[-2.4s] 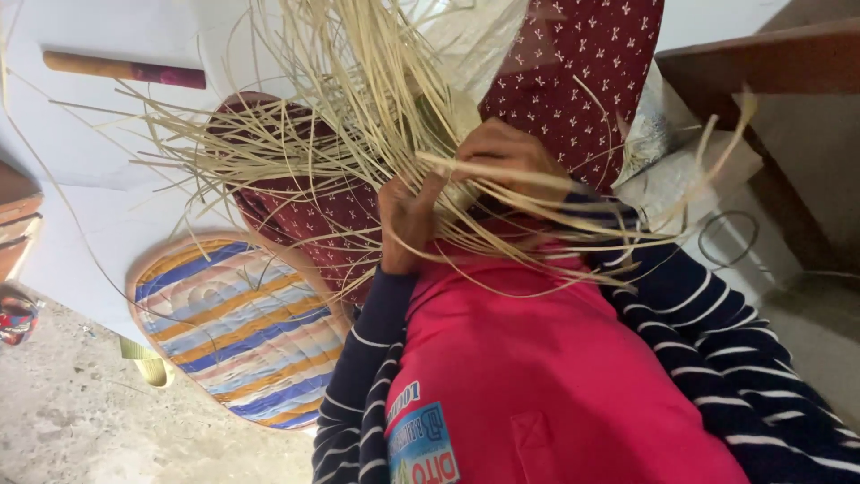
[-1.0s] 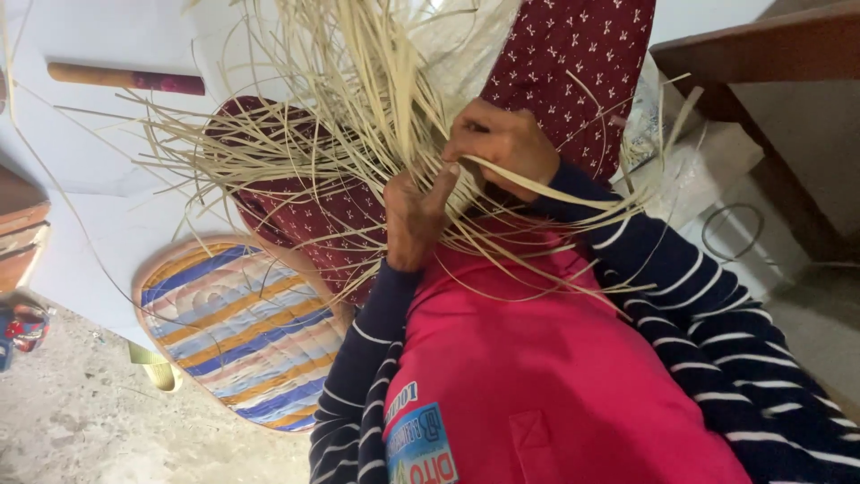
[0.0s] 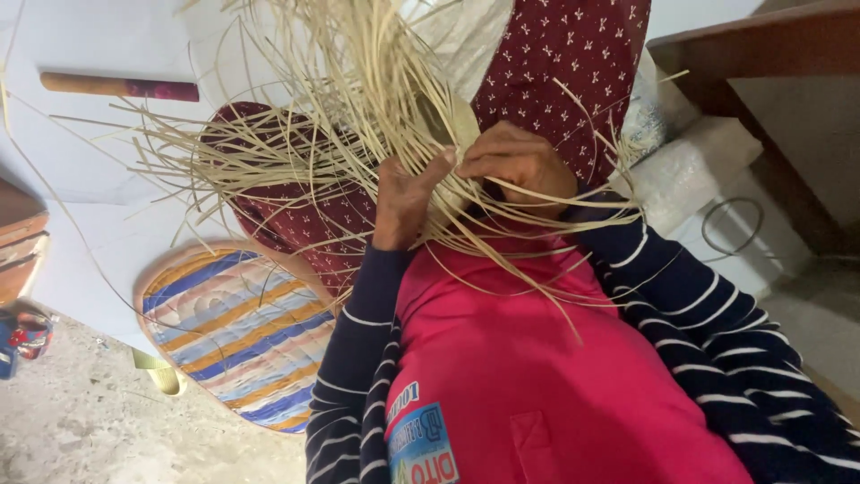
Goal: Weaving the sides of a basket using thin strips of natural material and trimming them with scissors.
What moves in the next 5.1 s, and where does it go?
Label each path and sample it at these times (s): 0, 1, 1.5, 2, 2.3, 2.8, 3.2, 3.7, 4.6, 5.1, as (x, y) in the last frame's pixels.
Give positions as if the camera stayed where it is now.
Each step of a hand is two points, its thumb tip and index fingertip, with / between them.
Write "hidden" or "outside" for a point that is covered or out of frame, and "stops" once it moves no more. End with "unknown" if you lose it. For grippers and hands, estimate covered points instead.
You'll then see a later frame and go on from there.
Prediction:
partly woven straw basket with long loose strips: (427, 145) (424, 143) (426, 143) (419, 133) (419, 130) (421, 132) (425, 133) (430, 132) (433, 134) (439, 130)
left hand: (442, 159)/(443, 163) (453, 161)/(443, 163) (446, 150)/(421, 143) (431, 123)/(408, 120) (430, 129)/(416, 127) (450, 139)/(442, 126) (459, 143)/(448, 132) (462, 143)/(455, 136) (477, 147)/(455, 128) (465, 160)/(463, 125)
right hand: (492, 187)/(464, 175) (459, 145)/(465, 141) (472, 168)/(474, 170) (555, 240)/(536, 221) (671, 116)/(714, 53) (461, 126)/(441, 112) (457, 124)/(463, 113) (609, 13)/outside (482, 145)/(479, 134) (403, 255)/(401, 257)

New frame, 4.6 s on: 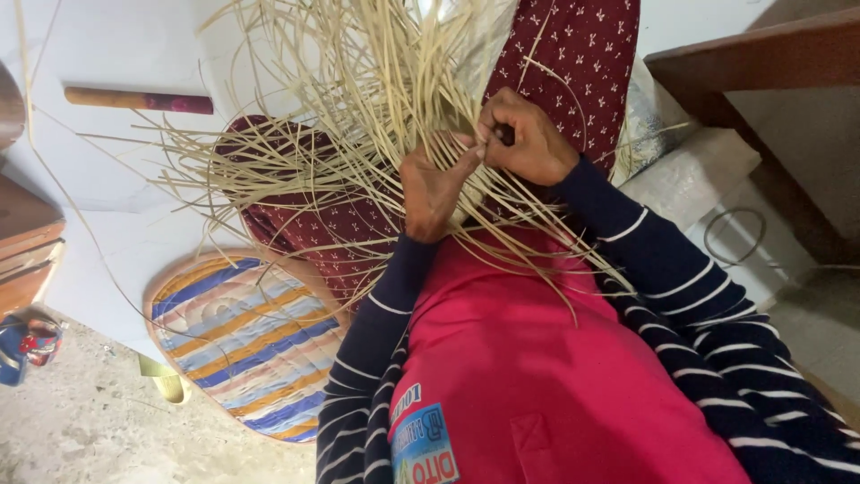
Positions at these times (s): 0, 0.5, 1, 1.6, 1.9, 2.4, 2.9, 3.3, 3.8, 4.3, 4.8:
partly woven straw basket with long loose strips: (438, 140) (444, 135) (442, 134) (447, 141) (440, 135) (435, 142) (432, 153) (428, 153) (429, 152) (432, 160) (426, 160)
left hand: (481, 152)/(460, 134) (469, 165)/(467, 131) (464, 126)/(445, 169) (439, 211)/(435, 221) (462, 139)/(455, 140) (439, 177)/(439, 185) (428, 206)/(430, 207) (428, 202)/(426, 202) (423, 198)/(420, 201) stops
right hand: (486, 150)/(483, 140) (408, 257)/(407, 259) (485, 143)/(464, 130) (474, 176)/(497, 152) (463, 180)/(484, 162) (459, 185)/(480, 166) (457, 192)/(478, 172) (443, 200)/(467, 207) (484, 140)/(484, 147) (462, 154)/(454, 151) (448, 167)/(445, 172)

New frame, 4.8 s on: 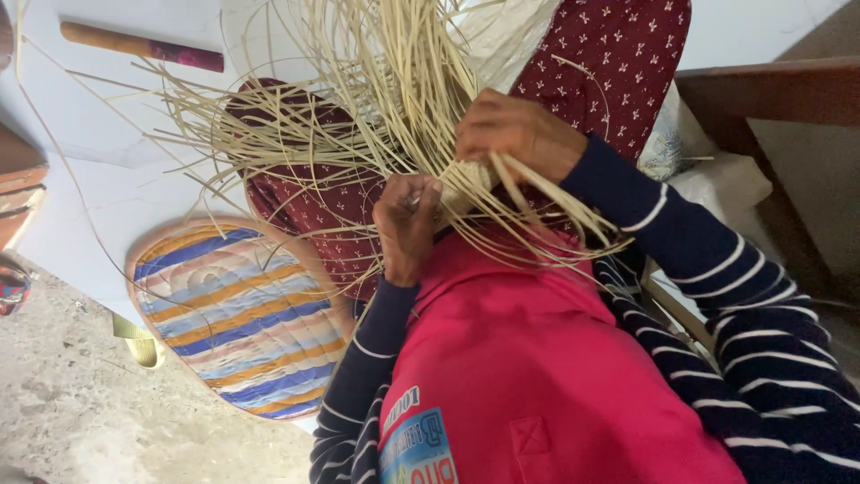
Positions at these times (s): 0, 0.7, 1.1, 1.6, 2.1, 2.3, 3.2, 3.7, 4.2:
left hand: (434, 184)/(434, 191) (445, 186)/(448, 184) (452, 185)/(456, 188) (442, 180)/(457, 185) (450, 183)/(453, 182) (445, 184)/(449, 185) (451, 186)/(453, 195) stops
right hand: (468, 154)/(464, 158) (452, 179)/(453, 165) (461, 188)/(457, 187) (471, 195)/(461, 191) (470, 205)/(462, 193) (464, 203)/(456, 195) (482, 161)/(478, 151) (467, 178)/(474, 171) (455, 181)/(467, 177)

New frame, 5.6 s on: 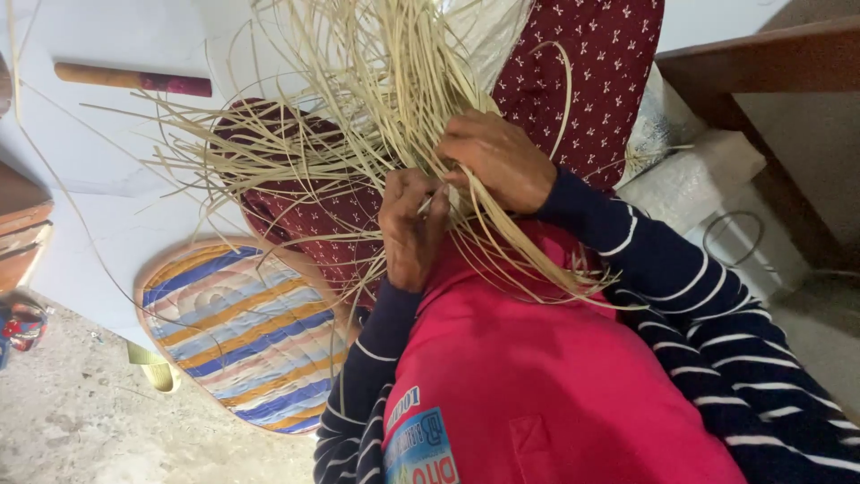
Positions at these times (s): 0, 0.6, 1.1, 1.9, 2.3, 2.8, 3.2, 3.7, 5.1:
left hand: (444, 187)/(445, 189) (447, 190)/(452, 192) (450, 189)/(454, 192) (448, 189)/(449, 205) (466, 195)/(454, 212) (464, 189)/(462, 203) (456, 187)/(454, 206) (462, 187)/(456, 197) (463, 183)/(461, 200)
right hand: (444, 176)/(457, 164) (451, 195)/(454, 190) (447, 187)/(448, 182) (461, 200)/(457, 199) (450, 179)/(451, 178) (471, 186)/(471, 188) (467, 195)/(460, 192) (454, 179)/(462, 174) (475, 199)/(462, 194)

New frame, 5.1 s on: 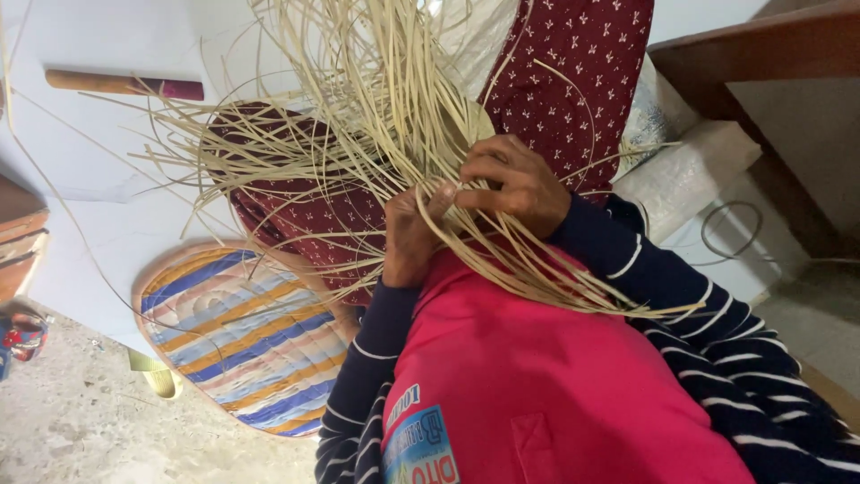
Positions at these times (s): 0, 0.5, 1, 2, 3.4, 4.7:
left hand: (452, 186)/(452, 204) (451, 186)/(449, 198) (452, 188)/(455, 204) (454, 182)/(452, 188) (463, 181)/(451, 178) (462, 171)/(460, 174)
right hand: (465, 202)/(453, 197) (452, 178)/(453, 169) (463, 200)/(461, 192) (462, 175)/(466, 171) (451, 170)/(455, 163) (456, 161)/(460, 162)

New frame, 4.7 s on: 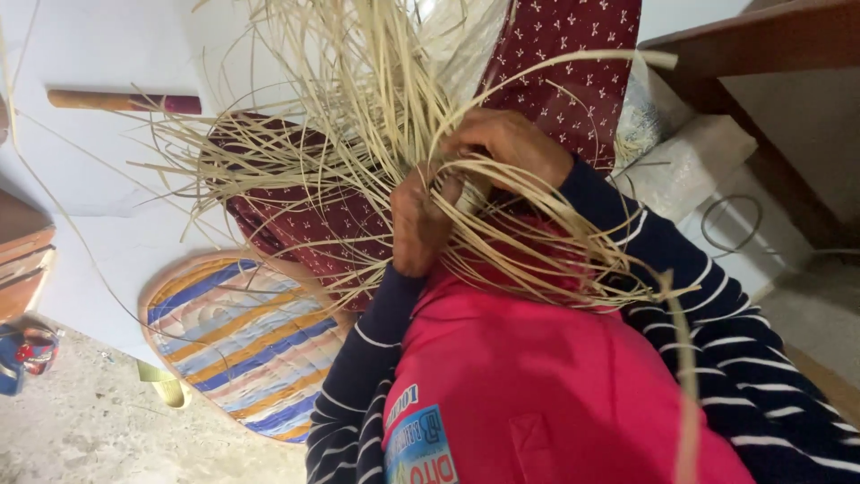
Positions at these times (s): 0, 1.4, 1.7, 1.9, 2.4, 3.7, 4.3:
partly woven straw basket with long loose strips: (430, 156) (425, 155) (427, 157) (426, 158) (431, 157) (426, 156) (415, 142)
left hand: (457, 172)/(455, 174) (466, 172)/(464, 190) (460, 169)/(460, 181) (457, 167)/(458, 179) (456, 170)/(454, 187) (449, 155)/(448, 155) (430, 139)/(425, 129)
right hand: (450, 162)/(455, 163) (470, 177)/(462, 171) (498, 178)/(477, 178) (485, 201)/(468, 181) (471, 140)/(475, 125) (480, 190)/(461, 168) (736, 165)/(706, 157)

